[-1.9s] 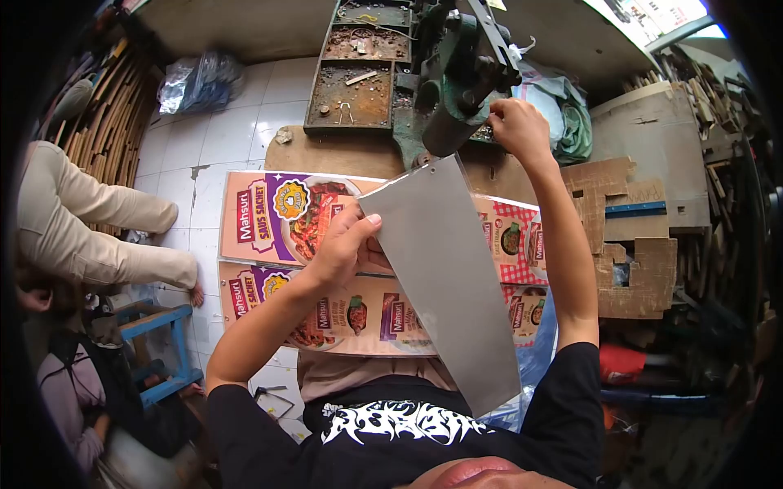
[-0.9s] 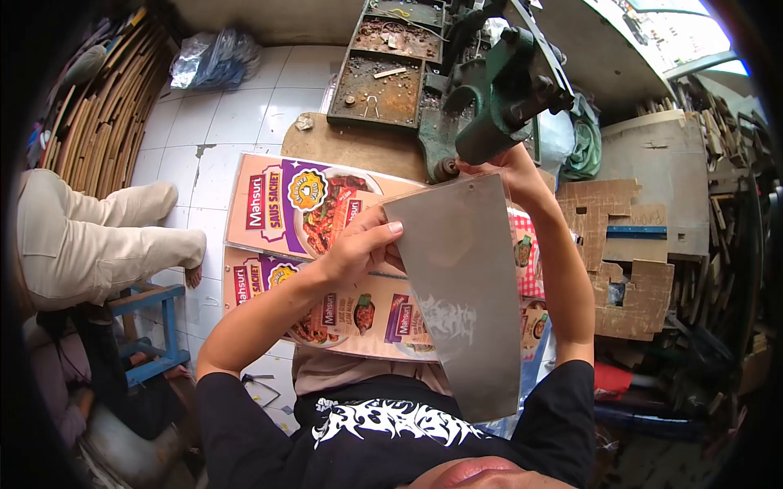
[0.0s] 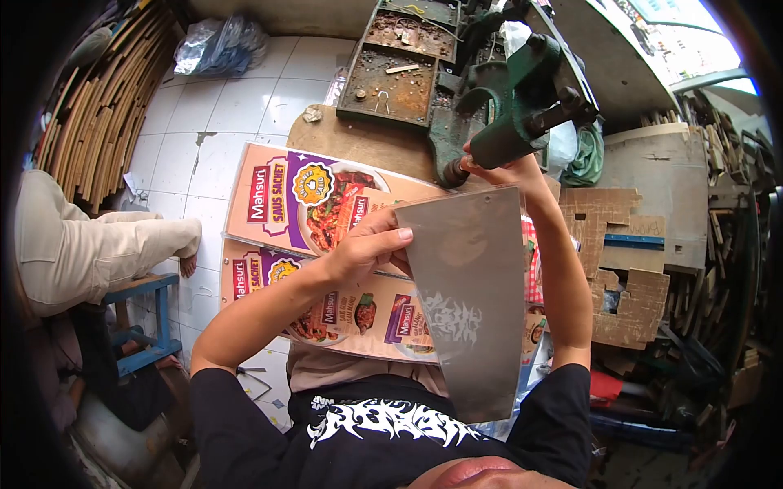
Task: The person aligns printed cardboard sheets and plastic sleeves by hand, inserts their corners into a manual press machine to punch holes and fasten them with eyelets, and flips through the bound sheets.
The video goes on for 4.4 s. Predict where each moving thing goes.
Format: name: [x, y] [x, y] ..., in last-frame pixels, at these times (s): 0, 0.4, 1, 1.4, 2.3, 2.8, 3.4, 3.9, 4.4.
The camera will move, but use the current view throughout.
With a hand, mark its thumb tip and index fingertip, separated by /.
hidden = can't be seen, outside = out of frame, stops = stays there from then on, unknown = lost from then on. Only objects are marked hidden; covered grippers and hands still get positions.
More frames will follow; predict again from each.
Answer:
printed Mahsuri sheet in plastic sleeve with grey back: [469, 293] [466, 291] [471, 298] [471, 302] [451, 317] [452, 316] [453, 320] [454, 322] [483, 323]
left hand: [409, 230]/[435, 222] [410, 231]/[434, 226] [410, 233]/[435, 229] [406, 236]/[432, 227] [388, 240]/[417, 234] [387, 238]/[420, 235] [394, 246]/[425, 238] [394, 245]/[426, 241] [418, 242]/[444, 229]
right hand: [465, 170]/[469, 148] [482, 166]/[481, 151] [477, 195]/[471, 171] [466, 199]/[460, 174] [380, 147]/[379, 138] [381, 161]/[383, 159] [479, 176]/[480, 173] [464, 167]/[465, 160] [548, 298]/[518, 251]

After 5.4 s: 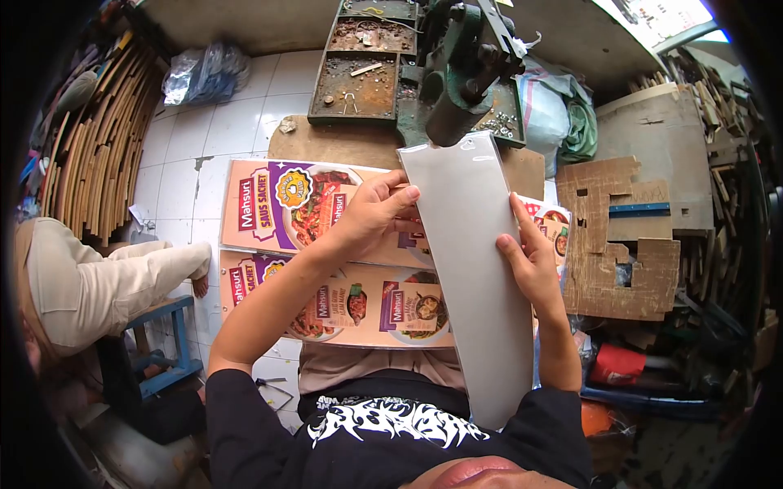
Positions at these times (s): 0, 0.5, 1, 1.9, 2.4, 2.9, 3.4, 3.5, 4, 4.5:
printed Mahsuri sheet in plastic sleeve with grey back: [475, 275] [472, 262] [471, 252] [470, 257] [471, 258] [471, 260] [474, 265] [473, 266] [476, 278] [421, 339]
left hand: [416, 185]/[427, 184] [418, 187]/[432, 185] [419, 186]/[433, 187] [417, 187]/[431, 185] [417, 189]/[429, 185] [417, 190]/[430, 184] [418, 189]/[430, 183] [419, 189]/[431, 183] [421, 203]/[436, 197] [350, 217]/[407, 243]
right hand: [500, 238]/[513, 198] [500, 235]/[513, 197] [500, 234]/[512, 196] [499, 234]/[512, 197] [499, 234]/[513, 197] [498, 231]/[512, 196] [500, 235]/[512, 197] [500, 238]/[513, 200] [507, 273]/[526, 234] [445, 396]/[440, 370]

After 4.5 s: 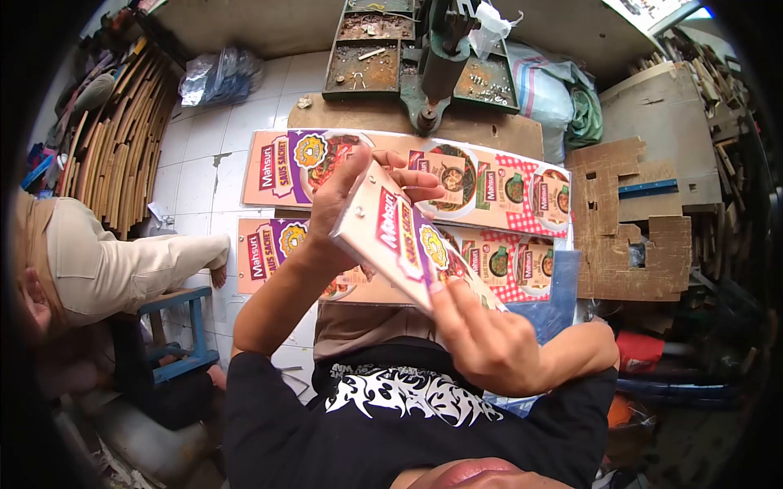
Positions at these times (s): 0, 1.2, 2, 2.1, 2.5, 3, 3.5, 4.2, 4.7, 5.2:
printed Mahsuri sheet in plastic sleeve with grey back: [422, 251] [418, 304] [446, 301] [447, 300] [449, 307] [435, 312] [454, 264] [455, 210] [457, 201] [459, 202]
left hand: [357, 143]/[406, 164] [328, 202]/[338, 206] [378, 231]/[391, 203] [386, 250]/[400, 218] [398, 240]/[402, 214] [384, 254]/[389, 247] [424, 194]/[420, 194] [424, 127]/[427, 127] [423, 117]/[419, 110] [422, 114]/[416, 107]
right hand: [450, 320]/[442, 284] [569, 317]/[559, 305] [495, 319]/[487, 306] [491, 318]/[480, 306] [485, 318]/[467, 316] [480, 332]/[457, 308] [508, 309]/[516, 282] [514, 237]/[517, 214] [514, 225]/[518, 203] [516, 221]/[516, 199]

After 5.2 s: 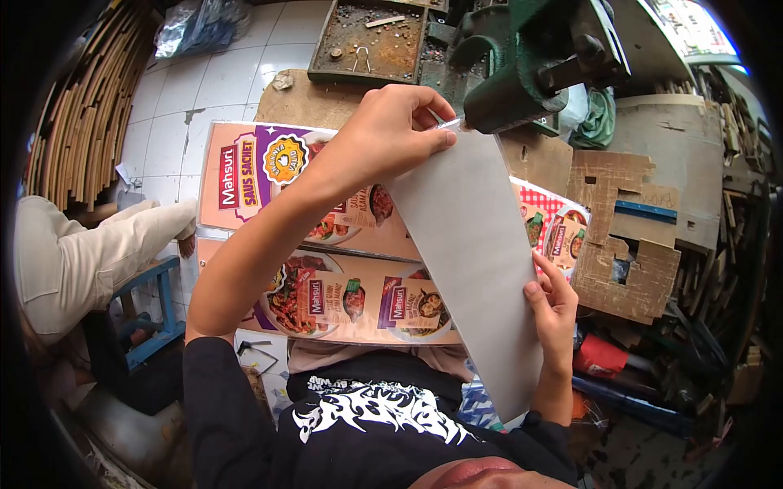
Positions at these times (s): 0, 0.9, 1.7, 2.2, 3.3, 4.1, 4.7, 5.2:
printed Mahsuri sheet in plastic sleeve with grey back: [473, 259] [480, 258] [480, 259] [480, 261] [517, 289] [501, 286] [487, 277] [499, 273]
left hand: [451, 136]/[441, 119] [419, 154]/[417, 149] [417, 158]/[414, 162] [412, 161]/[411, 164] [378, 307]/[392, 276] [368, 364]/[384, 310] [340, 344]/[357, 295] [324, 324]/[343, 269]
right hand: [530, 283]/[535, 253] [540, 283]/[546, 251] [536, 280]/[542, 249] [537, 280]/[543, 249] [571, 364]/[568, 364] [531, 353]/[529, 356] [552, 337]/[557, 341] [602, 340]/[615, 339]

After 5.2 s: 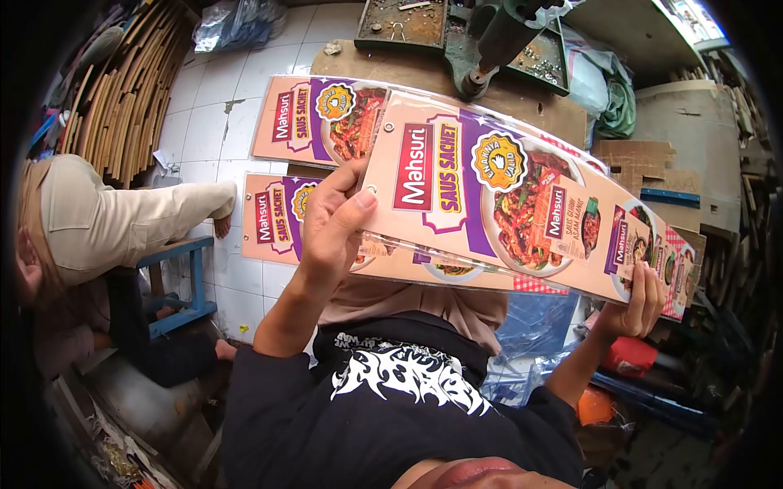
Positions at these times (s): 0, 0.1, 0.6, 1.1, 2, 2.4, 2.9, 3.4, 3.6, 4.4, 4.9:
printed Mahsuri sheet in plastic sleeve with grey back: [526, 205] [514, 210] [487, 195] [434, 254] [416, 243] stops
printed Mahsuri sheet in plastic sleeve with grey back: [404, 128] [404, 128] [404, 128] [404, 128] [404, 128] [404, 128] [463, 138] [466, 134] [476, 132] [475, 182] [476, 177]
left hand: [366, 193]/[386, 157] [333, 188]/[381, 154] [222, 192]/[298, 136] [253, 250]/[259, 204] [362, 152]/[359, 123] [408, 139]/[410, 106] [274, 101]/[255, 105] [255, 100]/[250, 102] [250, 87]/[253, 84] [346, 118]/[332, 109] [347, 117]/[335, 109]
right hand: [632, 269]/[643, 264] [636, 269]/[647, 261] [629, 274]/[632, 270] [511, 297]/[513, 285] [537, 212]/[544, 198] [566, 144]/[571, 129] [602, 184]/[606, 187] [627, 194]/[628, 186] [633, 206]/[633, 200] [640, 254]/[630, 260] [543, 54]/[545, 50]

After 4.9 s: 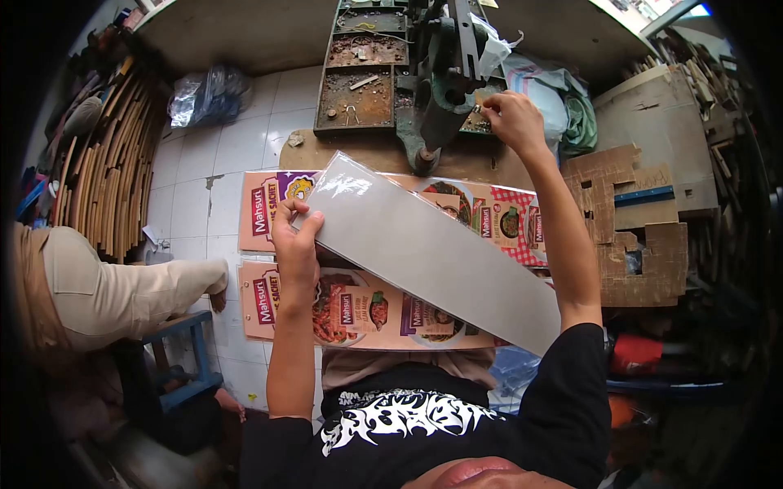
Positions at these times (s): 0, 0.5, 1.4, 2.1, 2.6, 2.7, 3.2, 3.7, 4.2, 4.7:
printed Mahsuri sheet in plastic sleeve with grey back: [434, 254] [420, 252] [421, 251] [426, 249] [441, 266] [448, 265] [466, 245] stops
left hand: [316, 214]/[304, 207] [316, 214]/[304, 206] [316, 214]/[305, 206] [310, 209]/[303, 206] [337, 212]/[332, 185] [358, 209]/[356, 179] [391, 185]/[396, 161] stops
right hand: [487, 108]/[489, 103] [460, 138]/[460, 130] [431, 154]/[430, 152] [508, 240]/[509, 210] [508, 279]/[504, 251] [516, 280]/[512, 255] [534, 265]/[532, 243] stops

